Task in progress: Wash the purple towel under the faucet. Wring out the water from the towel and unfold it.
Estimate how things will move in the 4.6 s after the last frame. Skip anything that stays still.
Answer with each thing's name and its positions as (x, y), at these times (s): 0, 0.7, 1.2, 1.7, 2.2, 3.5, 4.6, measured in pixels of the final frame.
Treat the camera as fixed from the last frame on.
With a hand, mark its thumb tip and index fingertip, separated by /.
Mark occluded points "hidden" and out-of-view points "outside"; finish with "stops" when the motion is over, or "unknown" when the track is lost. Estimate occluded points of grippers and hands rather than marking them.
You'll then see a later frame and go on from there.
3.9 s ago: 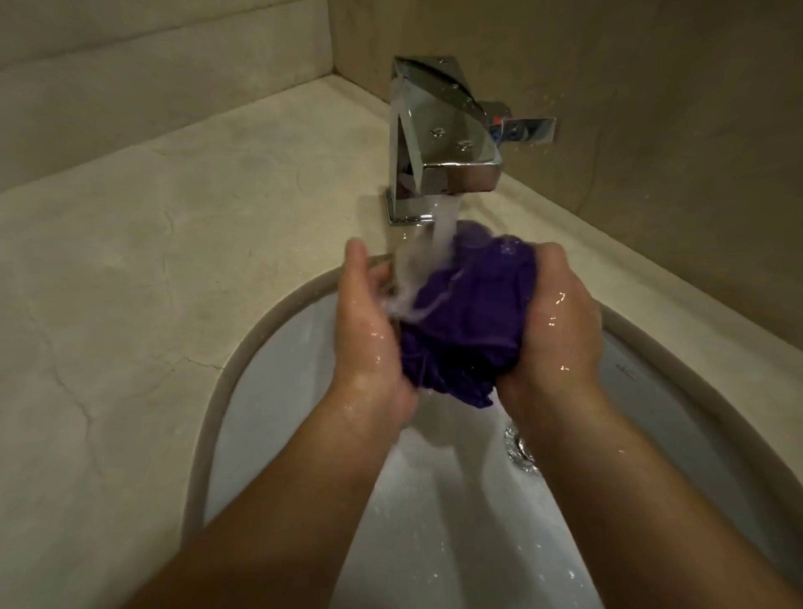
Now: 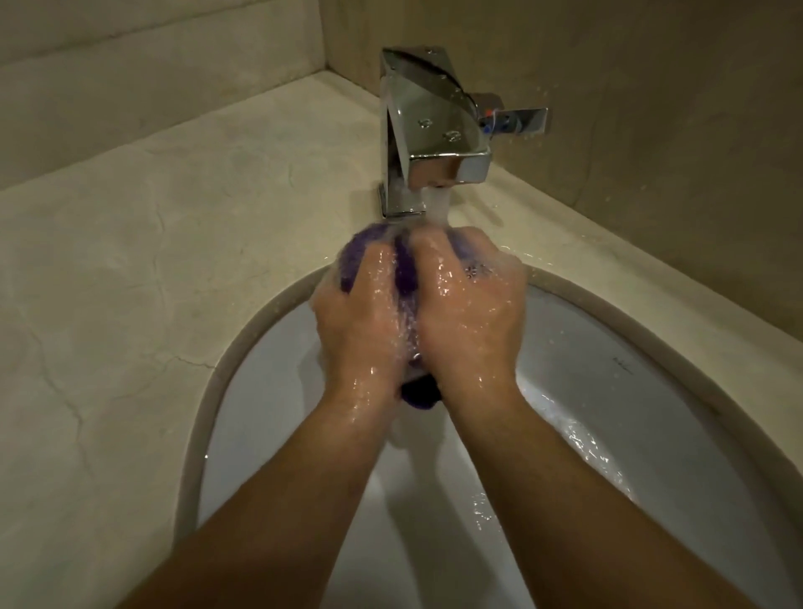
purple towel: (408, 295) (439, 316) (395, 285) (437, 329) (444, 337) hidden hidden
chrome faucet handle: (521, 121) (521, 121) (521, 121) (521, 121) (506, 113) hidden hidden
left hand: (389, 238)/(416, 242) (401, 247)/(469, 251) (394, 216)/(406, 241) (402, 247)/(421, 253) (414, 260)/(436, 269) unknown

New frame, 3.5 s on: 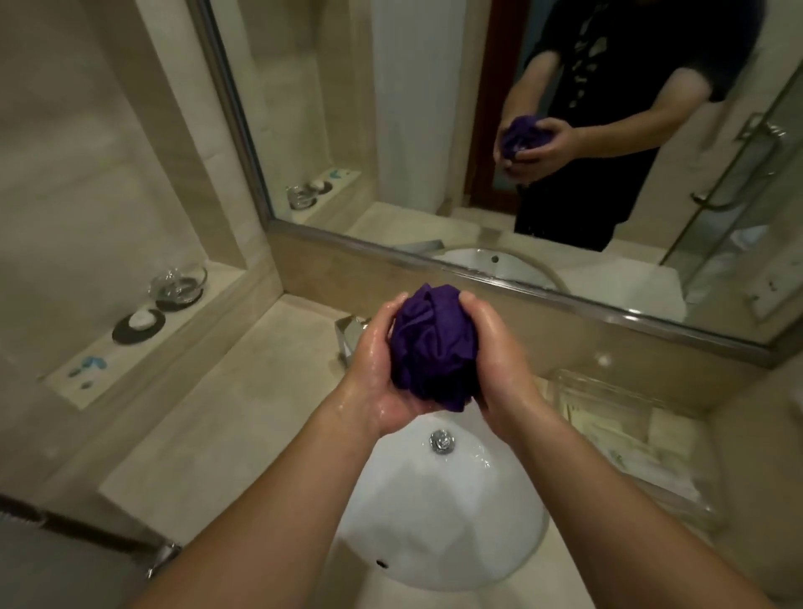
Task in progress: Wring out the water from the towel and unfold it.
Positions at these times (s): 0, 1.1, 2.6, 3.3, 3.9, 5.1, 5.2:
purple towel: (434, 345) (444, 308) (460, 235) (483, 202) (472, 255) (470, 211) (470, 214)
left hand: (411, 295)/(454, 320) (455, 257)/(448, 274) (474, 182)/(478, 193) (471, 142)/(491, 152) (478, 173)/(493, 201) (462, 124)/(484, 183) (443, 109)/(474, 156)
right hand: (454, 293)/(432, 302) (480, 255)/(455, 279) (494, 190)/(475, 210) (538, 143)/(527, 118) (510, 170)/(480, 202) (503, 152)/(485, 166) (524, 144)/(490, 161)

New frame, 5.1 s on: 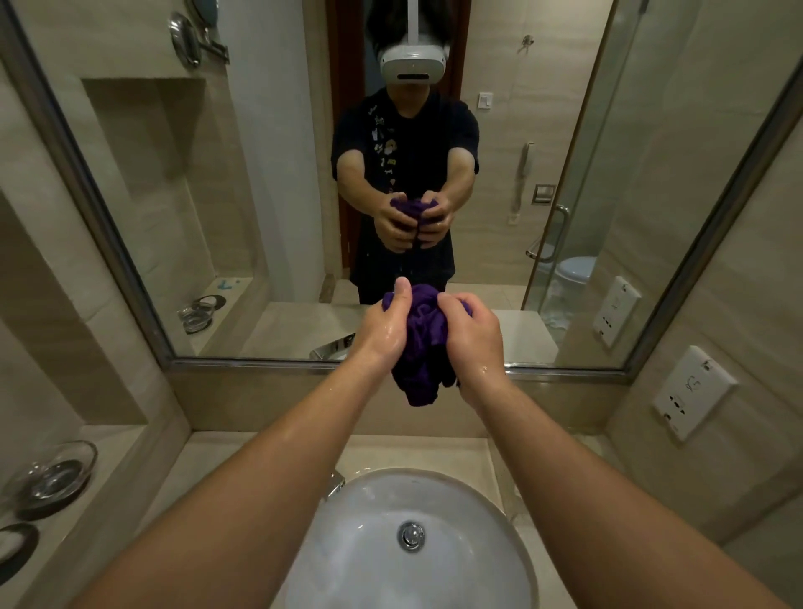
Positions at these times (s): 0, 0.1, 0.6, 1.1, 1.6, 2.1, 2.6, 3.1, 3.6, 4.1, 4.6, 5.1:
purple towel: (424, 342) (425, 344) (350, 322) (384, 297) (394, 272) (410, 259) (392, 246) (326, 290) (300, 242) (200, 275) (183, 264) (34, 297)
left hand: (403, 275)/(426, 313) (386, 266)/(412, 292) (332, 161)/(343, 218) (357, 211)/(357, 214) (435, 206)/(400, 134) (337, 273)/(343, 280) (307, 75)/(295, 103) (335, 73)/(322, 63) (184, 215)/(211, 214) outside outside unknown
right hand: (441, 293)/(429, 304) (455, 285)/(431, 300) (423, 230)/(429, 258) (367, 60)/(356, 89) (372, 60)/(380, 53) (488, 53)/(461, 39) (487, 180)/(494, 195) (327, 97)/(308, 75) outside/(333, 16) outside outside outside

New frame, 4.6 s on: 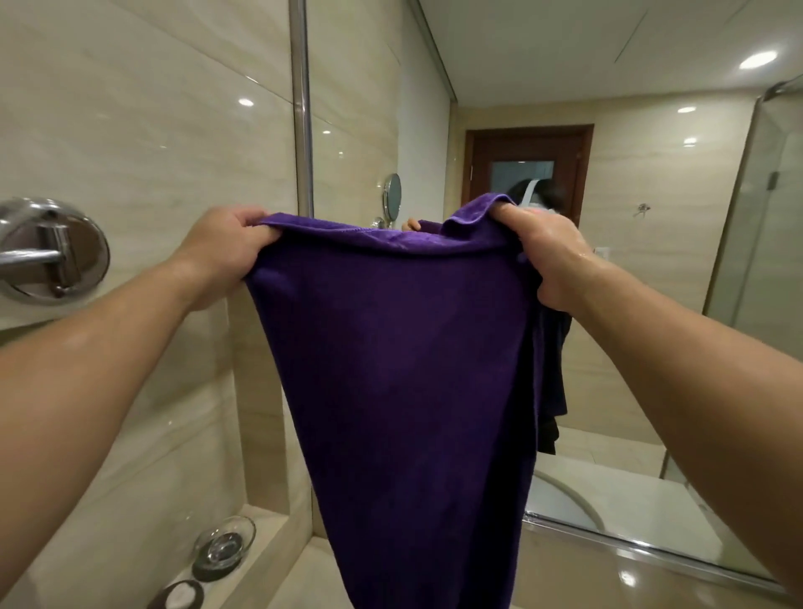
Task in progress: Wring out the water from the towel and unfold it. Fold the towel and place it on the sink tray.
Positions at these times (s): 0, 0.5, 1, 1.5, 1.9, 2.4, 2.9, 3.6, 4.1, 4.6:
purple towel: (408, 402) (340, 413) (288, 562) outside outside (192, 603) outside outside outside outside
left hand: (279, 230)/(296, 238) (149, 190)/(156, 188) outside outside outside outside outside outside outside outside
right hand: (483, 201)/(485, 224) (469, 197)/(453, 196) (433, 260)/(423, 267) (390, 276)/(380, 297) (339, 285)/(326, 297) (363, 298)/(342, 323) (395, 425)/(401, 441) (353, 581)/(351, 595) outside outside

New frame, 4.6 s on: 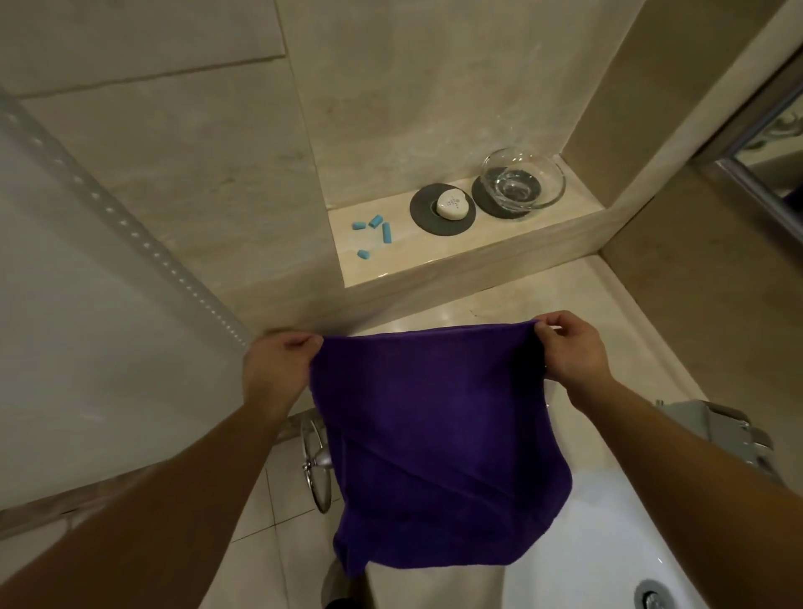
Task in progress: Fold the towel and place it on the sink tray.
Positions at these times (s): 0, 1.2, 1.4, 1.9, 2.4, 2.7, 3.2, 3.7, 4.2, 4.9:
purple towel: (439, 446) (444, 445) (443, 444) (448, 480) (499, 508) hidden (431, 538) (386, 299) (437, 528) outside
left hand: (319, 334)/(323, 336) (344, 348)/(340, 342) (337, 335)/(342, 332) (302, 369)/(301, 365) outside unknown
right hand: (540, 323)/(529, 324) (504, 331)/(512, 327) (508, 325)/(517, 328) (584, 351)/(605, 348) unknown

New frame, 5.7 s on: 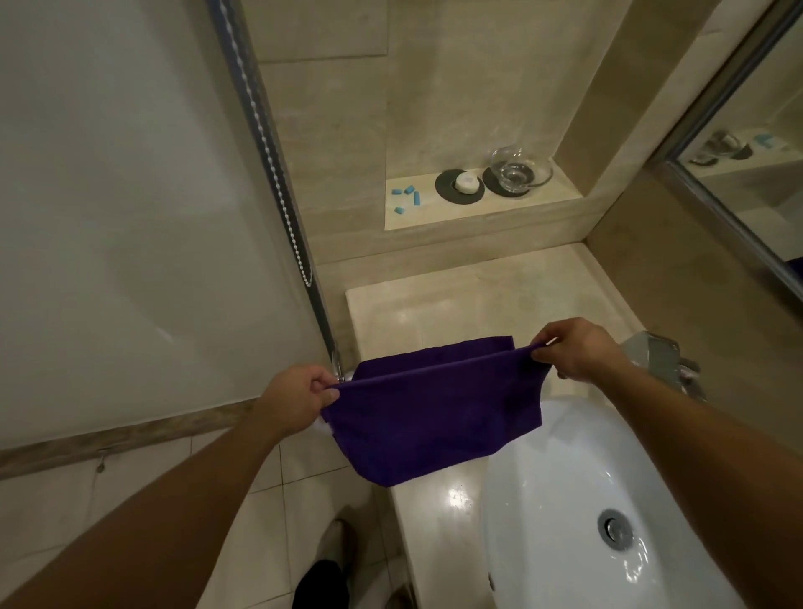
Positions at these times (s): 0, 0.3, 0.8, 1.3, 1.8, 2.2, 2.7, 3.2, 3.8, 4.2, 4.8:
purple towel: (437, 408) (436, 407) (440, 407) (437, 401) (438, 383) (460, 304) (478, 216) (487, 150) (479, 248) (505, 253) (523, 221)
left hand: (331, 390)/(337, 391) (341, 380)/(344, 371) (345, 372)/(350, 359) (345, 351)/(350, 361) (344, 337)/(350, 340) (323, 297)/(322, 289) (261, 92)/(280, 91) (275, 31)/(277, 34) (334, 173)/(340, 179) (457, 164)/(453, 148) (540, 79)/(548, 57)
right hand: (534, 350)/(532, 351) (519, 339)/(516, 337) (507, 343)/(502, 336) (515, 340)/(516, 338) (539, 343)/(533, 346) (606, 311)/(604, 302) (750, 145)/(720, 153) outside/(797, 69) (679, 198)/(663, 205) (605, 186)/(616, 187) (564, 68)/(555, 80)

